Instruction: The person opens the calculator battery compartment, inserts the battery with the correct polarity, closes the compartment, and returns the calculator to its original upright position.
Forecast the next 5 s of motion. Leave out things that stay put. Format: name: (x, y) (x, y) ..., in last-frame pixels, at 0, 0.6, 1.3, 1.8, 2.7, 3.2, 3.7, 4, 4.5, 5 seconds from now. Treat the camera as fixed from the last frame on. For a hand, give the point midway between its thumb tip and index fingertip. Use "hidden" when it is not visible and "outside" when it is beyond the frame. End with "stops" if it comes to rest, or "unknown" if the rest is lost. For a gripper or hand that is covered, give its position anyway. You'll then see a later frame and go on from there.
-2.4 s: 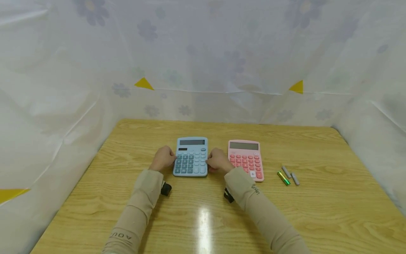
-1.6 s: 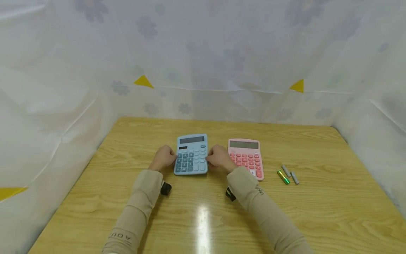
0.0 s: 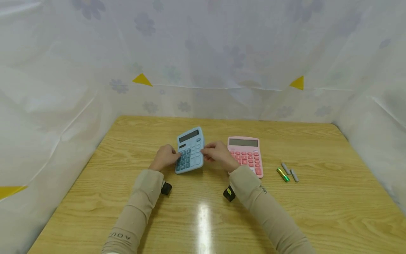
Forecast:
left hand: (179, 158) (180, 158) (182, 151) (184, 149) (184, 147) (188, 144) (189, 145) (190, 145) stops
right hand: (203, 150) (200, 148) (199, 147) (198, 144) (196, 146) stops

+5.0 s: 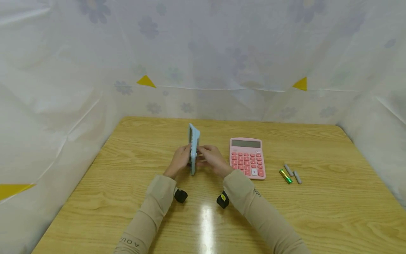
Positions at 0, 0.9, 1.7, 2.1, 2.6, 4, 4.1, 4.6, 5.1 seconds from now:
left hand: (194, 146) (189, 145) (190, 146) (190, 146) (188, 147) (184, 149) stops
right hand: (198, 148) (195, 149) (194, 150) (194, 152) (195, 156) (198, 159) (198, 159) (199, 160) (203, 157)

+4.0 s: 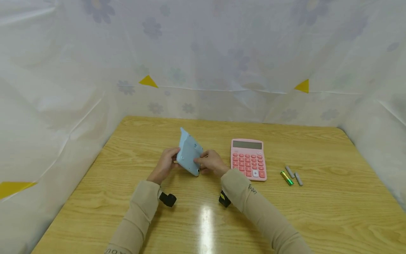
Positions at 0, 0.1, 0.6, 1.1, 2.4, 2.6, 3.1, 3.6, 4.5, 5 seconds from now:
left hand: (185, 149) (185, 149) (185, 150) (183, 151) (181, 153) (180, 153) (178, 156) (180, 157) (183, 165) (181, 162)
right hand: (199, 160) (200, 160) (200, 160) (204, 157) (203, 159) (203, 159) (206, 160) (206, 159) (206, 160) (206, 151)

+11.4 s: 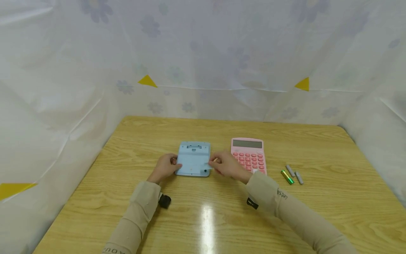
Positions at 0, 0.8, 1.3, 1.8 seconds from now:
light blue battery cover: (206, 167) (208, 181) (211, 192) (210, 195)
right hand: (210, 164) (211, 179) (215, 188) (219, 192)

